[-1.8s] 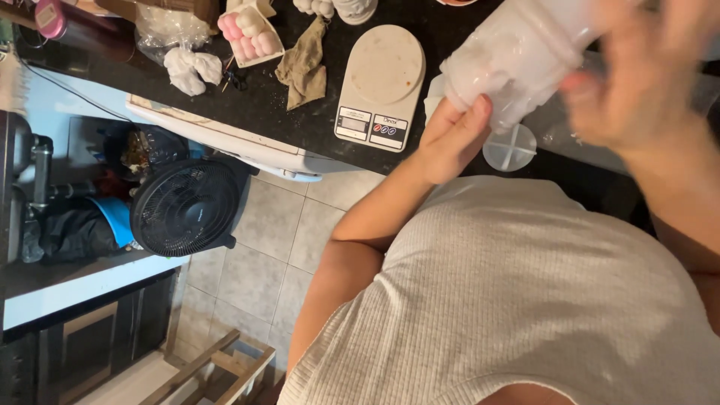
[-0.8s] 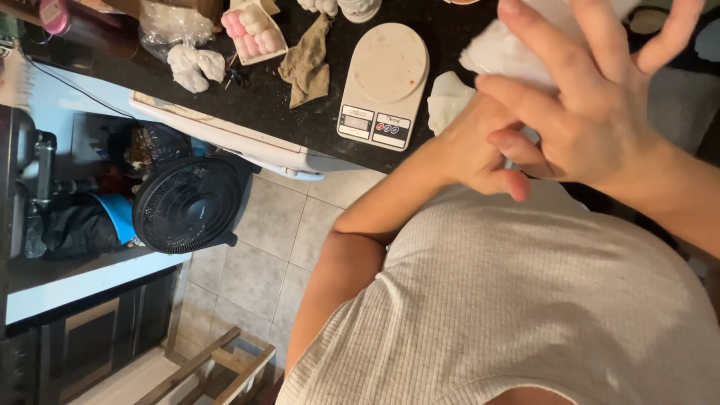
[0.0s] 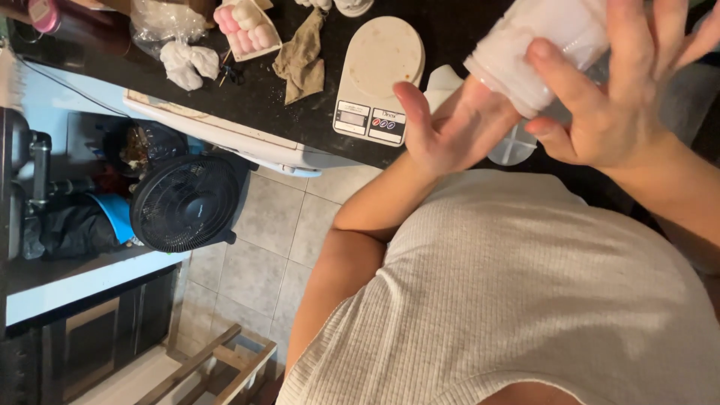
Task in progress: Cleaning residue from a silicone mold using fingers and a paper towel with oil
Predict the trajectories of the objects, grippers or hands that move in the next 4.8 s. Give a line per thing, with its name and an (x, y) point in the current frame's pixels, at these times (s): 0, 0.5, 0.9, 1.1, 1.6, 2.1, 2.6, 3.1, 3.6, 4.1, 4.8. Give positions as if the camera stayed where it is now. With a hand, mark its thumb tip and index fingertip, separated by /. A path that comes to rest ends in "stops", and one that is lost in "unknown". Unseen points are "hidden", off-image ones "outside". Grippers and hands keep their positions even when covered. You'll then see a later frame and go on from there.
large translucent cylindrical silicone mold: (549, 40) (546, 41) (540, 25) (548, 29) (585, 45) (560, 47) (562, 44) (561, 32) (541, 28) (543, 34) (537, 30)
left hand: (397, 83)/(541, 31) (417, 84)/(541, 34) (399, 43)/(533, 12) (432, 44)/(555, 36) (529, 88)/(559, 61) (540, 87)/(579, 68) (508, 83)/(587, 65) (425, 40)/(556, 12) (410, 27)/outside (415, 42)/(552, 24) (428, 25)/(566, 8)
right hand: (533, 131)/(527, 43) (513, 123)/(513, 39) (526, 148)/(518, 89) (516, 132)/(512, 58) (654, 37)/outside (599, 66)/outside (556, 108)/(582, 4) (525, 158)/(521, 96) (531, 160)/(519, 98) (518, 106)/(526, 12) (520, 144)/(504, 62)

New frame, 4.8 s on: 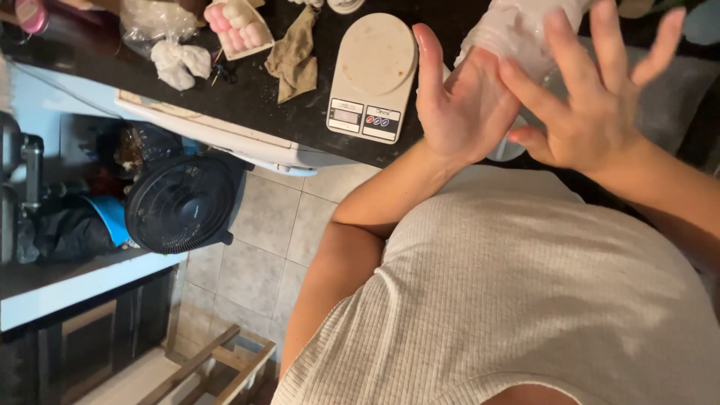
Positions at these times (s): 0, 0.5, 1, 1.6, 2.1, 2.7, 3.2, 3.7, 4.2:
large translucent cylindrical silicone mold: (526, 28) (519, 20) (528, 30) (522, 23) (529, 25) (526, 14) (502, 14) (525, 21) (528, 19)
left hand: (418, 24)/(553, 5) (373, 25)/outside (401, 94)/(521, 21) (376, 72)/(512, 5) (499, 51)/(522, 14) (441, 110)/(555, 20) (452, 127)/(534, 20) (418, 72)/(544, 29) (376, 24)/outside
right hand: (511, 142)/(495, 60) (551, 175)/(516, 112) (540, 161)/(499, 90) (538, 140)/(488, 68) (555, 95)/outside (529, 117)/(504, 54) (538, 122)/(503, 59) (501, 119)/(484, 44) (543, 148)/(533, 78)

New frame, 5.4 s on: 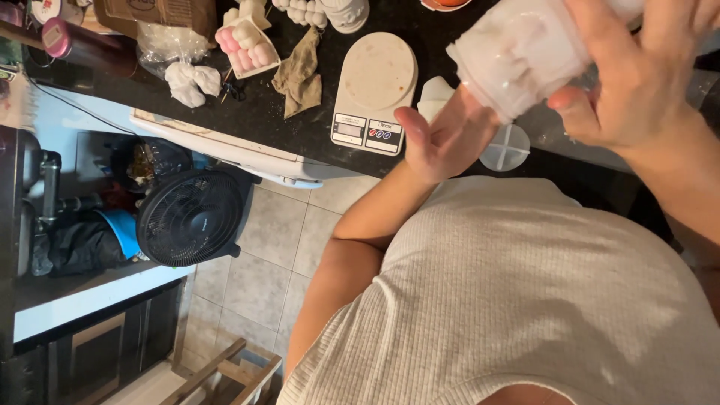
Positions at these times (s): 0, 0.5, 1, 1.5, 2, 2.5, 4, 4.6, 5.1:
large translucent cylindrical silicone mold: (538, 47) (536, 46) (520, 38) (505, 35) (516, 29) (516, 30) (523, 37) (514, 38) (519, 43)
left hand: (396, 109)/(513, 44) (398, 89)/(506, 35) (499, 82)/(519, 28) (423, 89)/(529, 31) (374, 62)/(495, 3) (381, 67)/(510, 13) (392, 67)/(503, 17) (349, 40)/(475, 14) (475, 55)/(506, 30)

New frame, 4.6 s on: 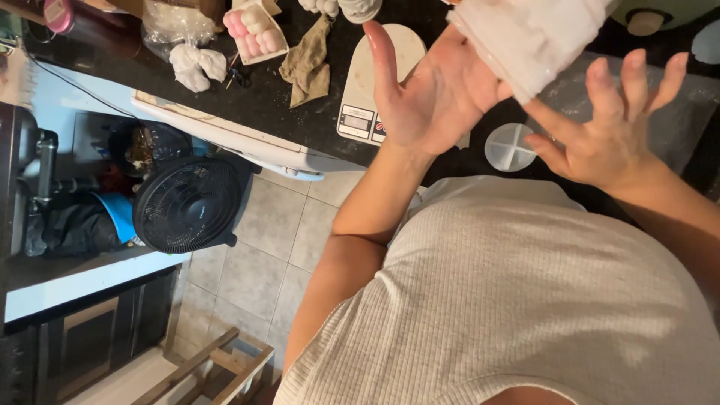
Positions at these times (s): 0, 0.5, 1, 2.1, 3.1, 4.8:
large translucent cylindrical silicone mold: (534, 32) (541, 36) (536, 34) (538, 25) (551, 34) (535, 25)
left hand: (365, 25)/(499, 2) (495, 47)/(529, 21) (457, 49)/(538, 49) (392, 41)/(521, 3) (402, 66)/(532, 25) (369, 34)/outside
right hand: (524, 149)/(519, 96) (519, 113)/(526, 21) (512, 106)/(509, 18) (527, 137)/(523, 66) (539, 107)/(522, 55) unknown

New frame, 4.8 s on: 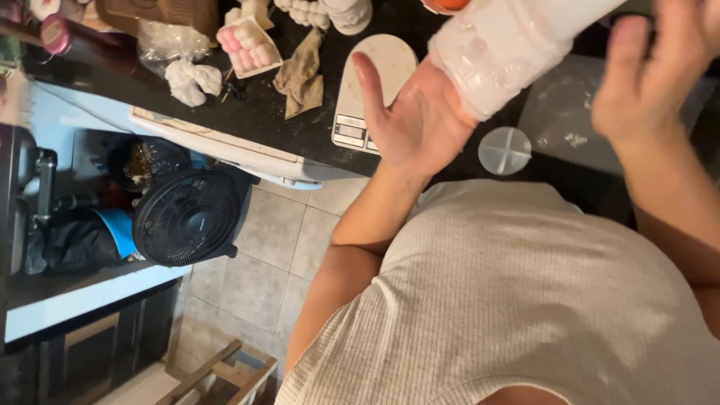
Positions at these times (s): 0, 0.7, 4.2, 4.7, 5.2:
large translucent cylindrical silicone mold: (515, 43) (513, 87) hidden hidden hidden
small round silicone mold with cross ribs: (505, 151) (505, 151) (505, 151) (496, 143) (521, 139)
left hand: (356, 56)/(474, 17) (462, 86)/(491, 52) (382, 118)/(390, 116) (445, 150)/(446, 154) (482, 159)/(480, 150)

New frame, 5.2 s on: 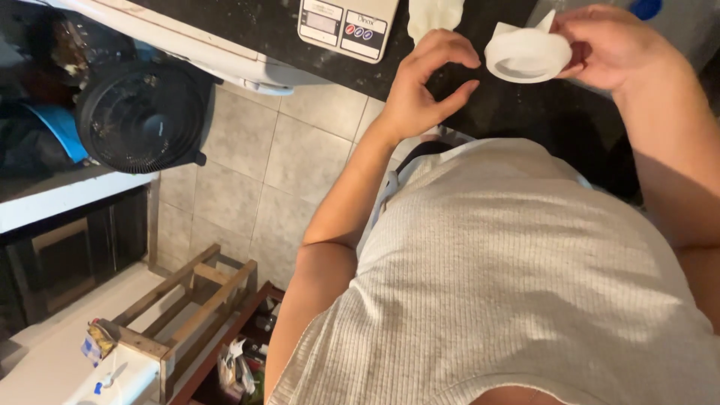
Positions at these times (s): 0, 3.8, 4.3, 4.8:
small round silicone mold with cross ribs: (528, 52) (448, 12) outside outside
left hand: (477, 77)/(477, 65) outside outside outside

